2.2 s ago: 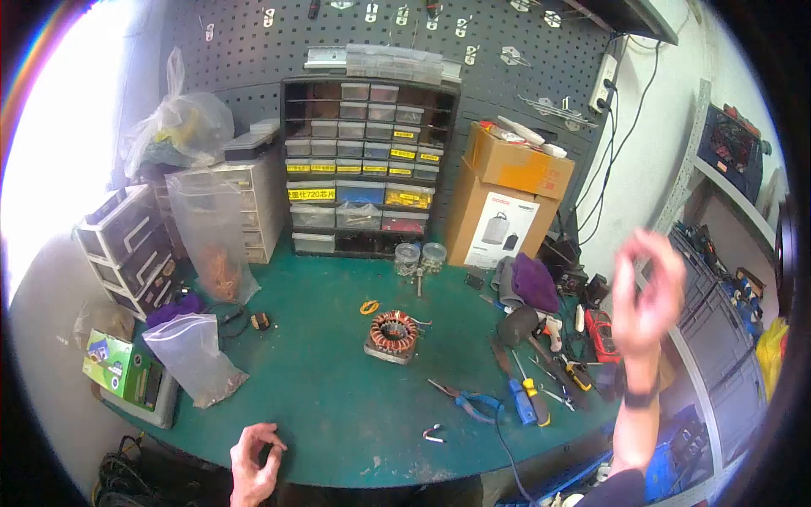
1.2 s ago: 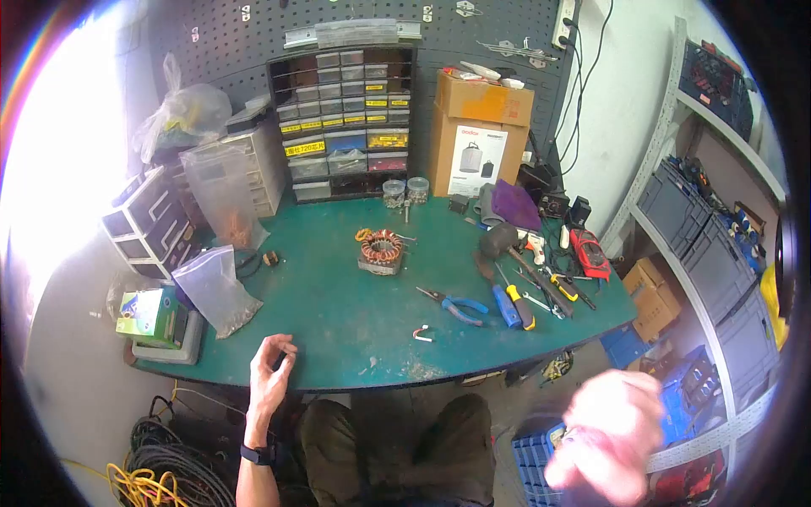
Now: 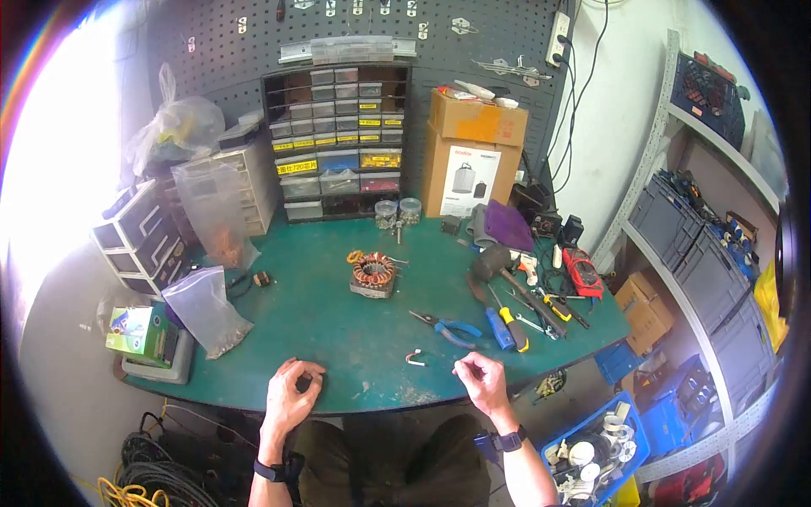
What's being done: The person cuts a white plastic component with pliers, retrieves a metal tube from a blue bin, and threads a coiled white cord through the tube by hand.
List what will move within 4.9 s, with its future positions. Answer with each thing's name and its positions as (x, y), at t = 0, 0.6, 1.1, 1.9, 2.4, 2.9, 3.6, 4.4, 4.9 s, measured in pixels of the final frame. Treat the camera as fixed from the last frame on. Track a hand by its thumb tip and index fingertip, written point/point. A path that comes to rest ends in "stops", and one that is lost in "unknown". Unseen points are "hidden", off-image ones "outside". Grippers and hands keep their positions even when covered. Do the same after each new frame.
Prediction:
small bent white wire scrap: (414, 359) (414, 359) (414, 359) (414, 359) (414, 359) (416, 358) (540, 397) hidden hidden
left hand: (318, 381)/(319, 374) (319, 376)/(320, 372) (318, 376)/(318, 372) (317, 376)/(317, 372) (318, 377)/(319, 372) (318, 378)/(318, 371) (317, 376)/(318, 371) (312, 371)/(308, 364) (358, 348)/(353, 342)
right hand: (456, 364)/(458, 371) (457, 364)/(456, 372) (455, 364)/(457, 371) (454, 363)/(457, 370) (438, 371)/(440, 363) (423, 367)/(425, 360) (551, 406)/(544, 405) outside outside

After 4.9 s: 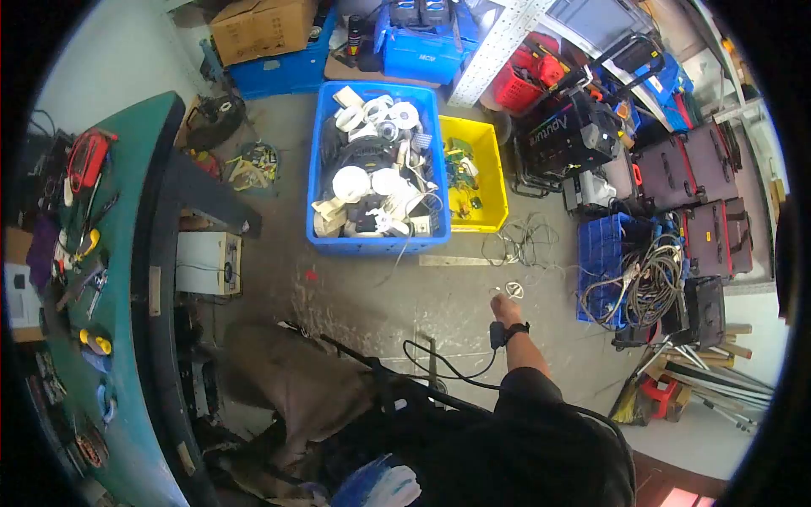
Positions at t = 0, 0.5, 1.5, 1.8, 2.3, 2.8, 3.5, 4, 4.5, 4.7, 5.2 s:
round white plastic socket: (403, 115) (403, 115) (403, 115) (403, 115) (403, 115) (403, 115) (395, 116) (395, 117) (406, 117) (404, 116) (388, 73)
white power cord with plug: hidden hidden hidden hidden (420, 176) (422, 168) (426, 84) (429, 76) (427, 96) (428, 78) outside
left hand: (151, 472)/(149, 469) outside outside outside outside outside outside outside outside outside outside
right hand: (496, 293)/(495, 296) (541, 255)/(541, 254) (434, 215)/(440, 213) (415, 236)/(415, 247) (426, 187)/(440, 184) (428, 178)/(431, 178) (438, 69)/(439, 62) (448, 60)/(446, 50) (427, 86)/(438, 98) (434, 46)/(438, 57) outside

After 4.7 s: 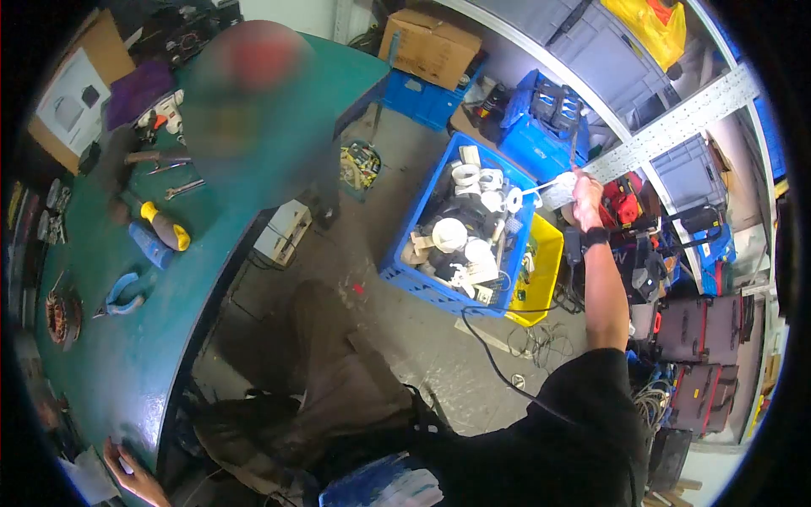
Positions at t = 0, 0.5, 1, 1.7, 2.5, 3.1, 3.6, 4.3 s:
blue-handled needle-nose pliers: (118, 299) (118, 299) (118, 299) (118, 299) (123, 295) (140, 287) (173, 397) (138, 398)
round white plastic socket: (513, 199) (531, 164) (216, 274) (111, 403) (114, 399) (115, 406) (130, 413) (120, 415)
white power cord with plug: (558, 184) (595, 115) (322, 63) (82, 407) (79, 376) (82, 392) (75, 402) (74, 419)
left hand: (116, 450)/(104, 439) (119, 447)/(107, 438) (229, 471)/(120, 399) (114, 456)/(101, 455) (104, 450)/(101, 436) (100, 458)/(100, 446) (108, 468)/(92, 446) (96, 479)/(87, 448)
right hand: (576, 163)/(573, 172) (627, 102)/(620, 121) unknown

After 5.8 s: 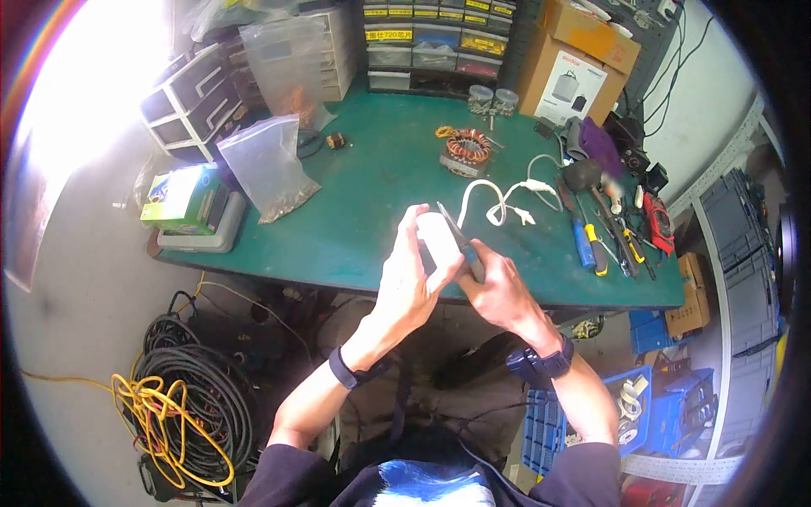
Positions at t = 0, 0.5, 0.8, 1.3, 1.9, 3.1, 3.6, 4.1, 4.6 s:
blue-handled needle-nose pliers: (466, 248) (468, 246) (475, 240) (468, 249) (476, 246) (491, 242) (479, 238) (482, 216) (469, 234)
round white plastic socket: (438, 242) (443, 241) (451, 234) (445, 243) (432, 242) (445, 261) (435, 262) (407, 244) (399, 243)
left hand: (457, 255)/(421, 207) (468, 255)/(425, 203) (473, 251)/(436, 197) (469, 267)/(427, 208) (455, 261)/(420, 207) (449, 268)/(452, 255) (413, 232)/(417, 234) (404, 234)/(402, 225) (399, 253)/(399, 232)
right hand: (467, 272)/(468, 258) (466, 268)/(466, 260) (470, 265)/(469, 259) (470, 283)/(476, 261) (475, 283)/(469, 274) (463, 266)/(474, 261) (462, 264)/(469, 258) (493, 236)/(456, 230) (477, 266)/(450, 251)

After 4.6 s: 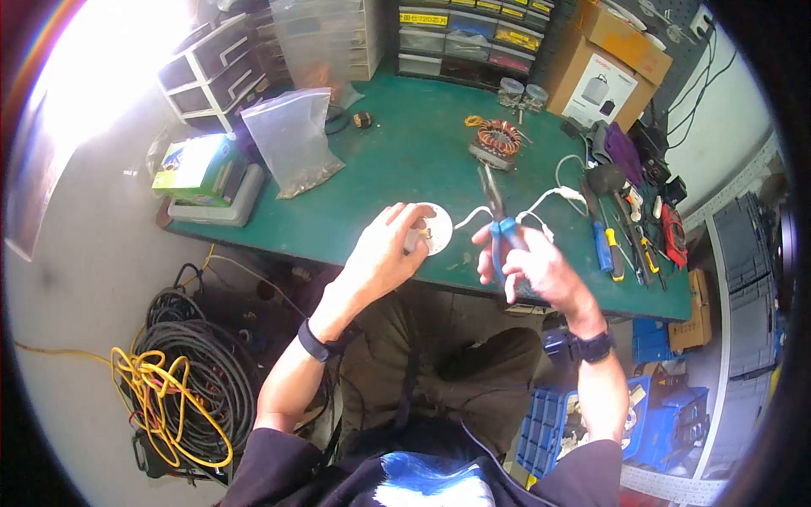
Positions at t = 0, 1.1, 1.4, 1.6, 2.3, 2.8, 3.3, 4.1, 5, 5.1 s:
blue-handled needle-nose pliers: (502, 226) (509, 244) (516, 245) (515, 249) (509, 256) (517, 256) (531, 260) (536, 276) (518, 293) (530, 291)
round white plastic socket: (428, 228) (477, 265) (484, 264) (484, 270) (477, 283) (487, 281) (494, 284) (492, 286) (481, 265) (470, 258)
left hand: (427, 238)/(428, 217) (450, 284)/(472, 265) (457, 287)/(471, 267) (459, 290)/(470, 272) (451, 300)/(458, 287) (465, 300)/(477, 281) (491, 292)/(483, 302) (471, 308)/(476, 299) (484, 292)/(501, 269) (467, 297)/(480, 269)
right hand: (508, 258)/(480, 241) (489, 255)/(482, 266) (494, 256)/(493, 260) (495, 259)/(492, 266) (489, 271)/(487, 278) (503, 269)/(491, 274) (502, 298)/(509, 265) (486, 329)/(511, 267) (517, 273)/(515, 286) (543, 260)/(526, 282)

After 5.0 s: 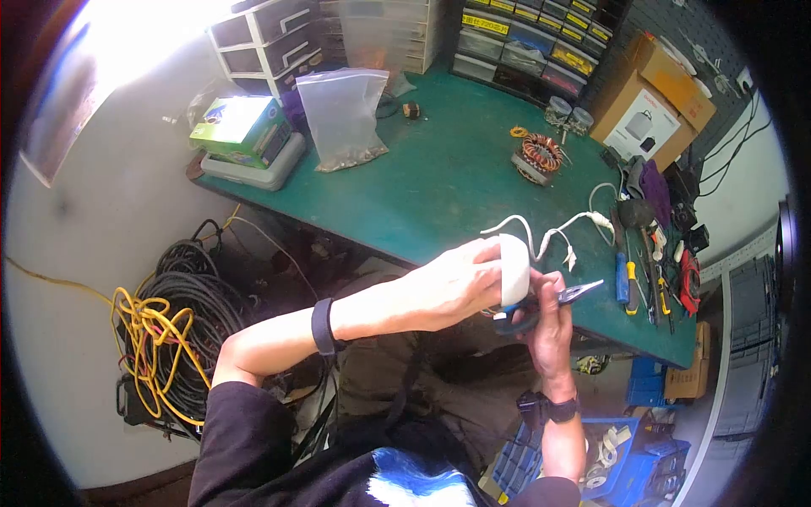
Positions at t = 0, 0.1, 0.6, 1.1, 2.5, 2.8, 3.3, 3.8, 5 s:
blue-handled needle-nose pliers: (539, 304) (550, 305) (518, 315) (529, 301) (527, 292) (530, 290) (528, 285) stops
round white plastic socket: (512, 269) (502, 260) (496, 286) (494, 287) (494, 273) (494, 274) (495, 263) stops
left hand: (511, 295)/(529, 277) (493, 297)/(509, 273) (463, 304)/(483, 289) (468, 306)/(471, 292) (484, 283)/(490, 267) (477, 285)/(491, 267) (487, 263)/(489, 252) (490, 266)/(488, 253) (493, 265)/(495, 251)
right hand: (542, 284)/(536, 297) (568, 277)/(547, 296) (521, 272)/(495, 269) (485, 329)/(498, 254) (505, 289)/(515, 268) (510, 284)/(512, 271) (509, 277)/(515, 265) (511, 281)/(519, 271) (517, 276)/(521, 265)

